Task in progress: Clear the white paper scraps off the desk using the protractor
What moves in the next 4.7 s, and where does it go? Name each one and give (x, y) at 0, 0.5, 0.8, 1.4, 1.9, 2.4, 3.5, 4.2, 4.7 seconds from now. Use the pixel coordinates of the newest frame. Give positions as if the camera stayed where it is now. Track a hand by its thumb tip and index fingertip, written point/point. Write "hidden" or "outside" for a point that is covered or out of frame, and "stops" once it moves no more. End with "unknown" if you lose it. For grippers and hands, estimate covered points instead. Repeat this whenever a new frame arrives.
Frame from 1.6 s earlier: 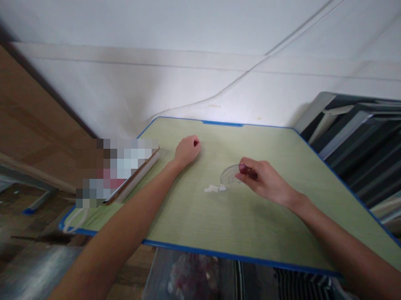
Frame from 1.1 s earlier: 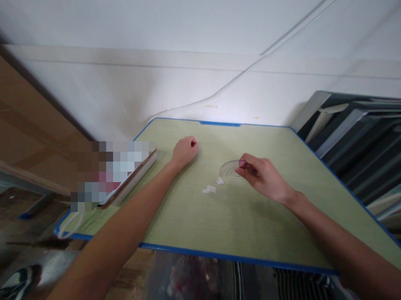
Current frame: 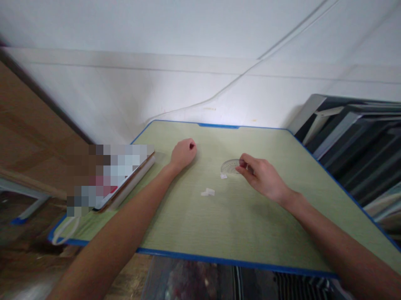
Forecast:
clear plastic protractor: (232, 167) (247, 181) (234, 175) (241, 174) (243, 177) (262, 223) (272, 245) (238, 182) (240, 187)
tiny white paper scrap: hidden hidden hidden (230, 187) (233, 190) (269, 253) (288, 278) hidden hidden
square white paper scrap: (224, 176) (243, 199) (224, 191) (226, 197) (226, 197) (226, 197) (226, 197) (226, 197) (231, 203)
right hand: (238, 168)/(242, 170) (250, 180)/(258, 181) (239, 174)/(246, 176) (245, 174)/(254, 176) (248, 176)/(257, 177) (262, 221)/(268, 213) (274, 247)/(277, 231) (242, 182)/(252, 183) (243, 186)/(253, 185)

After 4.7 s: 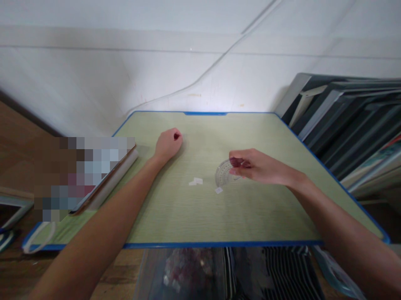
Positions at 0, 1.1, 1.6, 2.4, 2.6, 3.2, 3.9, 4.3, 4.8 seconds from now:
clear plastic protractor: (227, 173) (250, 214) (253, 215) (258, 220) (259, 226) (212, 171) (214, 171) (226, 168) (227, 166)
square white paper scrap: (219, 190) (262, 242) (268, 242) (278, 249) hidden hidden hidden hidden hidden
long white paper scrap: (192, 183) (192, 183) (192, 183) (192, 183) (192, 183) (192, 183) (203, 182) (215, 181) (217, 181)
right hand: (229, 172)/(239, 171) (249, 215)/(256, 203) (252, 215)/(258, 203) (260, 221)/(265, 209) (261, 231)/(264, 214) (216, 169)/(224, 169) (219, 170)/(226, 174) (230, 168)/(239, 169) (229, 166)/(239, 166)

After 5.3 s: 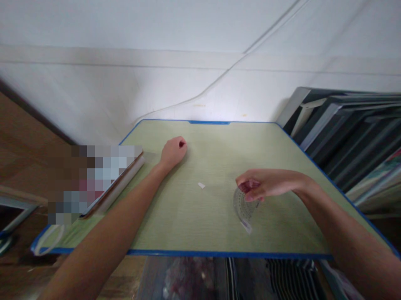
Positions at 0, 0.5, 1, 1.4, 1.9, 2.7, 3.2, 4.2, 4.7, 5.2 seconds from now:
clear plastic protractor: (245, 203) (258, 224) (259, 226) (263, 231) (262, 235) (261, 235) (261, 230) (262, 238) (263, 240) (260, 230)
long white paper scrap: (246, 226) (270, 251) (272, 250) (276, 260) (276, 261) (276, 260) (276, 259) (278, 265) (276, 266) hidden
right hand: (245, 203)/(252, 197) (259, 224)/(262, 213) (260, 231)/(262, 213) (263, 243)/(266, 222) (263, 249)/(267, 231) (261, 247)/(265, 226) (261, 240)/(264, 220) (262, 247)/(269, 234) (266, 244)/(274, 236) (261, 231)/(267, 220)

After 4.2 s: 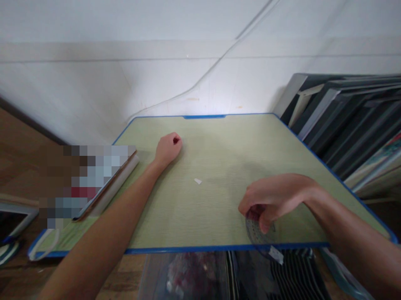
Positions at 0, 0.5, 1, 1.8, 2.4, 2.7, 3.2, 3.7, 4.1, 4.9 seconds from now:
clear plastic protractor: (261, 230) (261, 232) (258, 222) (206, 163) (207, 169) (207, 169) (207, 168) (209, 163) (209, 164) (220, 162)
tapered white paper scrap: (198, 181) (198, 181) (198, 181) (198, 181) (198, 181) (198, 181) (198, 181) (199, 173) (199, 173) (213, 175)
right hand: (260, 238)/(267, 226) (264, 236)/(272, 227) (260, 223)/(265, 212) (211, 163)/(220, 165) (211, 168)/(221, 169) (212, 167)/(221, 169) (211, 168)/(220, 169) (215, 161)/(222, 164) (214, 163)/(221, 165) (225, 161)/(233, 161)

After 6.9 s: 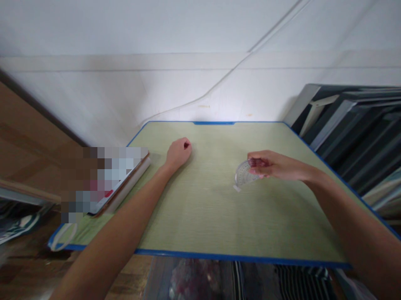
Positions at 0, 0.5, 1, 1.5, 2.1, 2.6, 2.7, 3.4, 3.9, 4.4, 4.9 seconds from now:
clear plastic protractor: (247, 172) (249, 173) (253, 179) (259, 187) (263, 192) (266, 202) (266, 205) (266, 219) (266, 227) (267, 230) (270, 232)
tapered white paper scrap: (237, 188) (240, 189) (247, 196) (255, 207) (260, 214) (268, 225) (269, 228) (275, 244) (278, 254) (280, 258) (284, 260)
right hand: (247, 172)/(257, 172) (250, 171)/(260, 171) (255, 179)/(265, 177) (259, 186)/(268, 182) (262, 190)/(270, 186) (265, 201)/(272, 195) (265, 204)/(272, 197) (266, 216)/(272, 207) (267, 224)/(270, 215) (265, 230)/(274, 217) (271, 236)/(275, 218)

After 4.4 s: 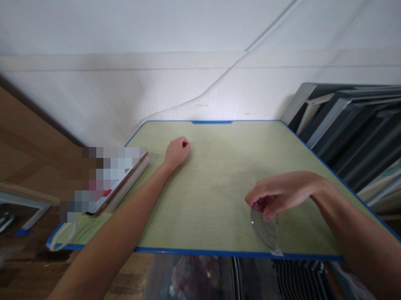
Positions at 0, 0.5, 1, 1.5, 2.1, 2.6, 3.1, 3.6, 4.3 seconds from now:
clear plastic protractor: (264, 226) (267, 228) (269, 238) (265, 235) (225, 182) (218, 173) (217, 174) (217, 180) (215, 194)
tapered white paper scrap: (277, 253) (281, 255) (284, 262) hidden hidden hidden hidden hidden hidden
right hand: (263, 226)/(271, 213) (268, 232)/(273, 215) (272, 240)/(276, 227) (266, 234)/(273, 222) (228, 182)/(236, 180) (221, 172)/(232, 173) (222, 174)/(229, 175) (221, 179)/(229, 179) (218, 193)/(227, 192)

